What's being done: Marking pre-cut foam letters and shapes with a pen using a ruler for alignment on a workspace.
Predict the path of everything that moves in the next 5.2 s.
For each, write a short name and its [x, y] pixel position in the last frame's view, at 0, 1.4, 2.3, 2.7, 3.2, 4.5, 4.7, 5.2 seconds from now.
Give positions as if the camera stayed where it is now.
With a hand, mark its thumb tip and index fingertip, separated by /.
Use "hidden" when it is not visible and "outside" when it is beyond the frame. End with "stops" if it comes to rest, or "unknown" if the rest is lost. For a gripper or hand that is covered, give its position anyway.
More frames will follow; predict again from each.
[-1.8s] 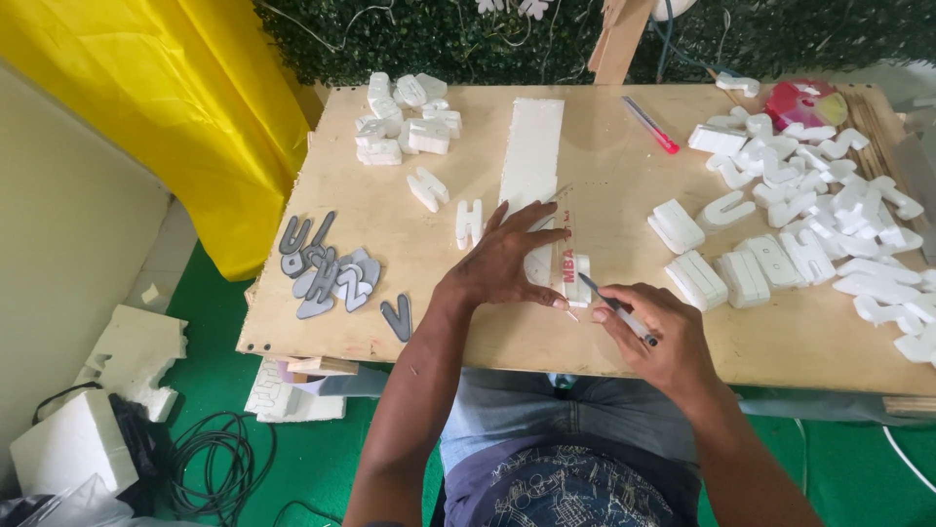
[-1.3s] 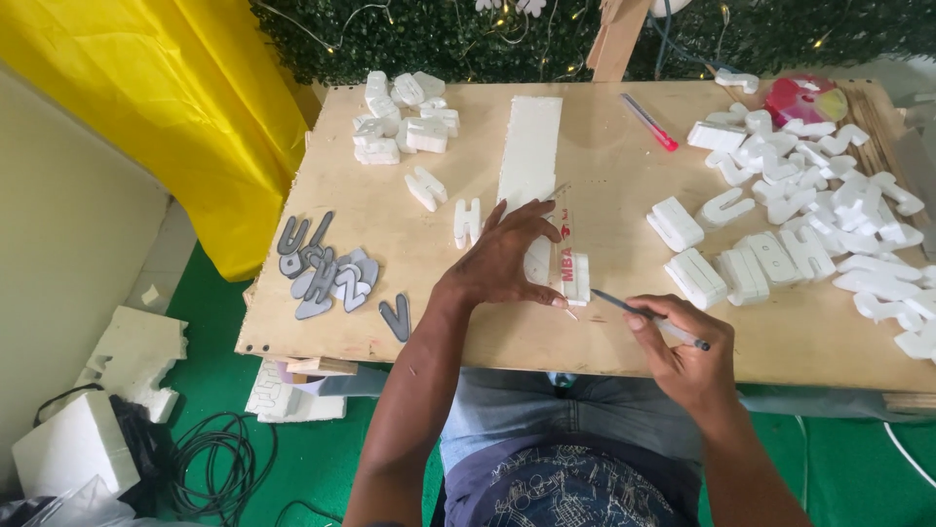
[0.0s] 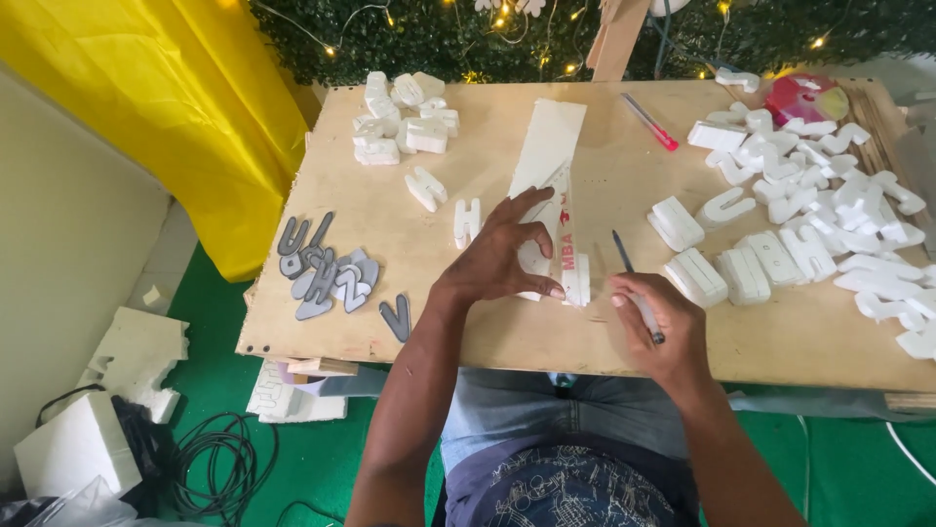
black and grey pen: [636, 284] [647, 278] [605, 286] [605, 296] stops
thick white foam letter H: [576, 278] [606, 276] [578, 278] stops
right hand: [618, 296]/[613, 282] [621, 300]/[629, 271] [581, 307]/[594, 280] stops

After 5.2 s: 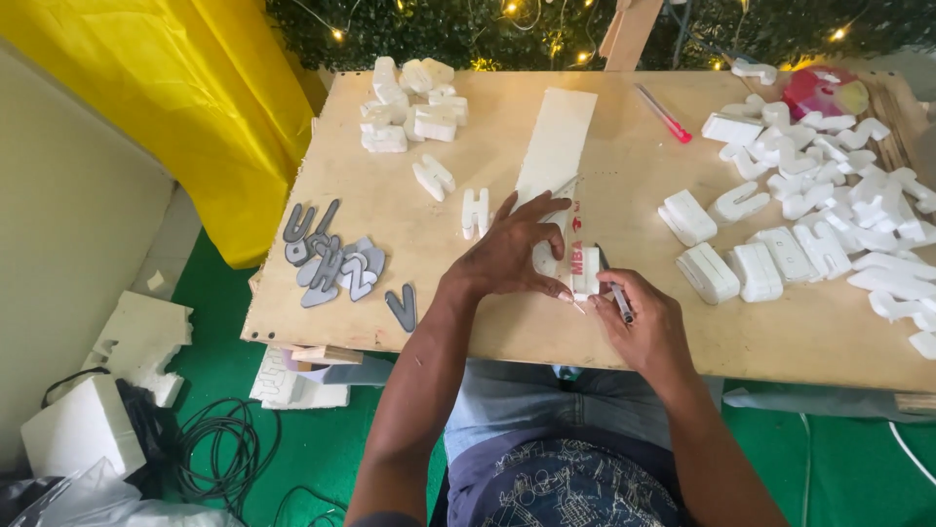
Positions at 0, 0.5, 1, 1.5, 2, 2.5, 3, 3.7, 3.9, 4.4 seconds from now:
black and grey pen: [616, 288] [635, 276] [621, 282] [634, 321] [656, 287] [647, 288] [641, 286] [606, 258] [613, 262] [650, 274]
thick white foam letter H: [585, 272] [585, 273] [585, 273] [585, 273] [585, 273] [585, 273] [585, 273] [588, 269] [594, 270] [616, 277]
left hand: [570, 302]/[559, 262] [570, 300]/[559, 260] [571, 302]/[558, 261] [571, 300]/[559, 260] [566, 285]/[551, 250] [558, 286]/[542, 252] [561, 288]/[544, 252] [562, 240]/[546, 224] stops
right hand: [597, 298]/[600, 276] [627, 284]/[619, 268] [609, 288]/[603, 274] [619, 318]/[612, 307] [647, 296]/[637, 279] [631, 300]/[628, 281] [620, 303]/[624, 283] [581, 292]/[587, 254] [590, 290]/[595, 259] [630, 298]/[633, 273]

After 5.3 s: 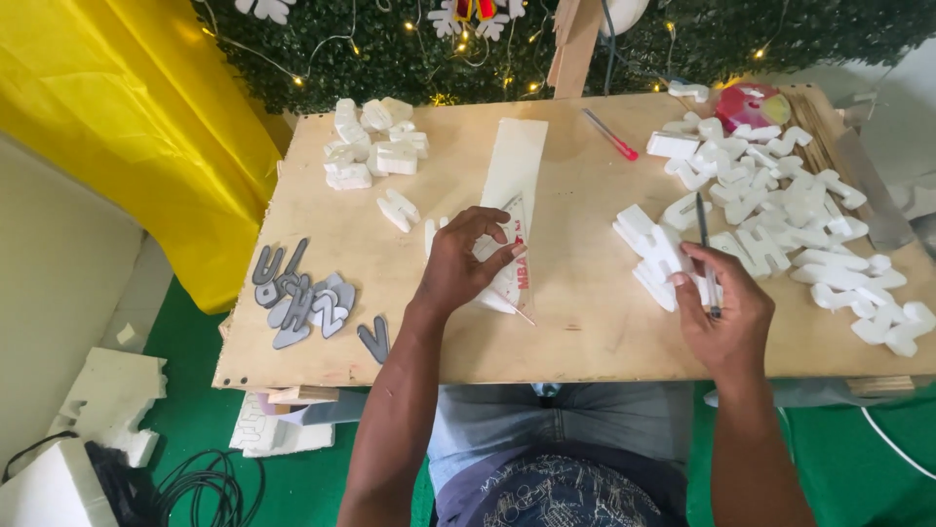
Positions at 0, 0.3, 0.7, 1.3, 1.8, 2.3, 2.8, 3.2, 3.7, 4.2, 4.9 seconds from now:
black and grey pen: [706, 255] [738, 225] [739, 233] [647, 290] [691, 292] [921, 251] [902, 272] [666, 255] [622, 269] [623, 268] [615, 270]
thick white foam letter H: [661, 255] [693, 222] [677, 236] stops
thick white foam letter H: [831, 268] [831, 268] [831, 268] [831, 268] [831, 268] [831, 270] [831, 246] [604, 280] [573, 290] [572, 288] [560, 275]
left hand: [519, 249]/[501, 245] [518, 246]/[500, 245] [518, 246]/[501, 245] [478, 213]/[467, 217] [446, 202]/[442, 211] [455, 208]/[451, 216] [463, 211]/[457, 218] [522, 265]/[513, 238] [555, 325]/[568, 258] [556, 318]/[568, 261] [567, 312]/[565, 255]
right hand: [680, 274]/[689, 251] [710, 245]/[720, 224] [707, 245]/[721, 229] [630, 308]/[626, 293] [676, 302]/[664, 291] [803, 269]/[872, 256] [819, 261]/[878, 237] [604, 311]/[635, 264] [571, 325]/[596, 280] [571, 323]/[595, 277] [580, 311]/[588, 278]

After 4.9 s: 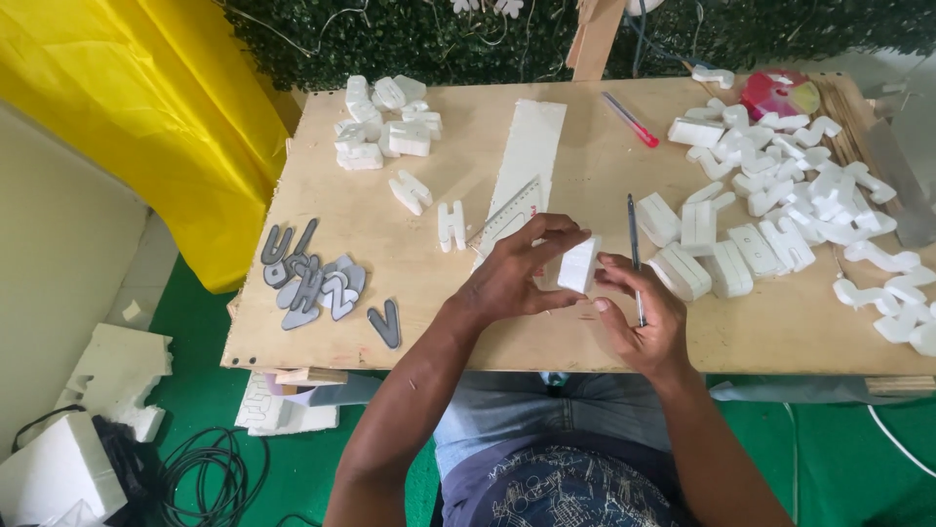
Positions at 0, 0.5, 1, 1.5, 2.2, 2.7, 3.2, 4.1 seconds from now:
black and grey pen: [636, 259] [628, 258] [625, 257] [634, 252] [638, 253] [629, 254] [620, 256] [618, 257]
clear triangular ruler with red lettering: [515, 220] [515, 220] [515, 220] [515, 220] [518, 244] stops
long white foam strip: [522, 183] [522, 183] [522, 183] [522, 183] [522, 183] [522, 183] [549, 197] [523, 190]
left hand: [585, 301]/[586, 243] [595, 332]/[598, 244] [612, 318]/[613, 251] [554, 255]/[542, 204] [503, 229]/[493, 209] [499, 222]/[489, 207] [502, 213]/[501, 203] [494, 222]/[498, 211]

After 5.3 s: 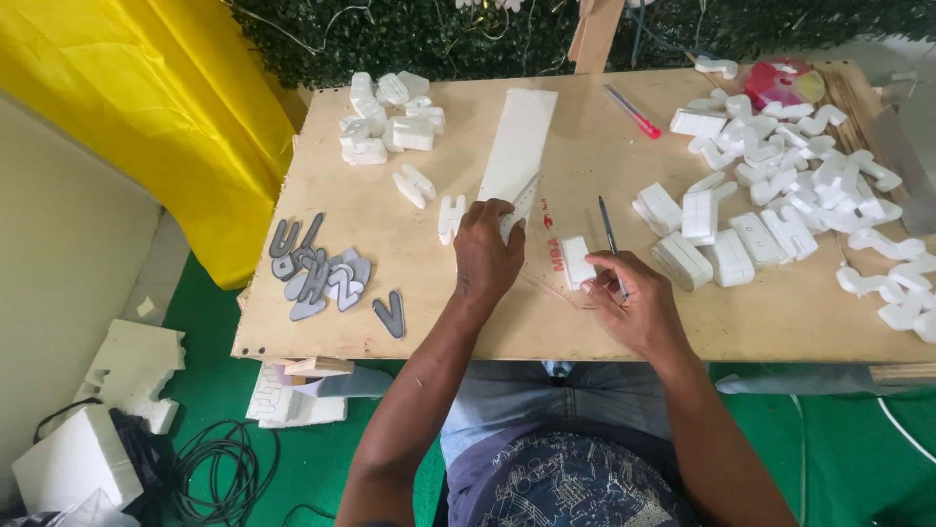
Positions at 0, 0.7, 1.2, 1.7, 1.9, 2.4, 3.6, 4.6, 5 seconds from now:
black and grey pen: [613, 246] [609, 247] [606, 249] [603, 251] [602, 251] [603, 253] [612, 258] [622, 269] [614, 269]
left hand: [515, 223]/[508, 208] [522, 217]/[516, 208] [535, 232]/[521, 218] [561, 312]/[554, 221] stops
right hand: [591, 286]/[587, 262] [589, 286]/[586, 263] [587, 288]/[584, 266] [584, 290]/[581, 270] [584, 289]/[582, 269] [584, 290]/[580, 270] [593, 288]/[587, 267] [618, 276]/[604, 259] [608, 276]/[599, 260]

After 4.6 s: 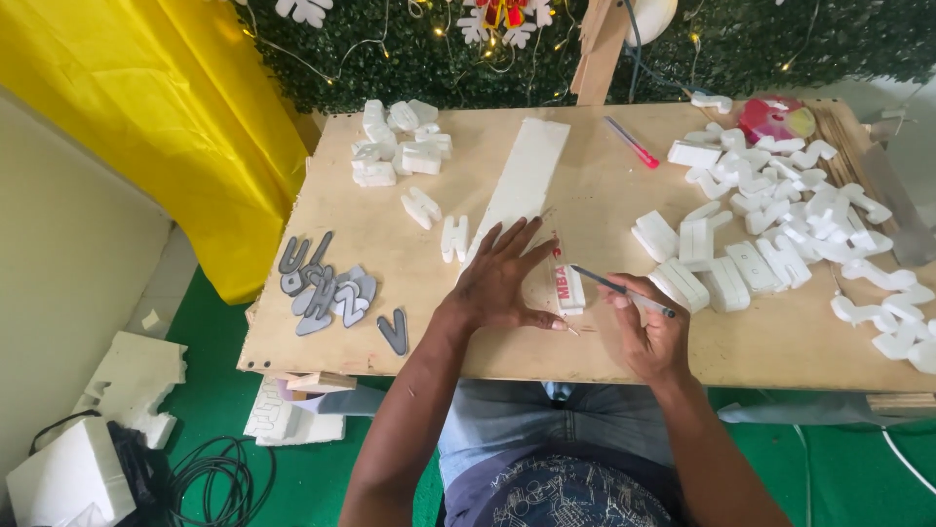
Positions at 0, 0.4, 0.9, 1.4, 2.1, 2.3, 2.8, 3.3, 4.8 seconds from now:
black and grey pen: [623, 290] [615, 289] [616, 297] [649, 308] [601, 286] [609, 285] [610, 282] [633, 277] [615, 278]
thick white foam letter H: [569, 288] [569, 288] [569, 288] [569, 288] [569, 287] [574, 287] [584, 284] stops
left hand: [565, 332]/[557, 245] [565, 333]/[557, 245] [566, 332]/[557, 245] [566, 333]/[556, 245] [555, 322]/[541, 285] [556, 313]/[539, 280] stops
right hand: [618, 296]/[606, 280] [609, 296]/[600, 281] [610, 303]/[602, 290] [640, 312]/[629, 300] [586, 303]/[581, 285] [593, 302]/[591, 282] [588, 302]/[594, 276] [623, 288]/[617, 270] [596, 296]/[598, 275]

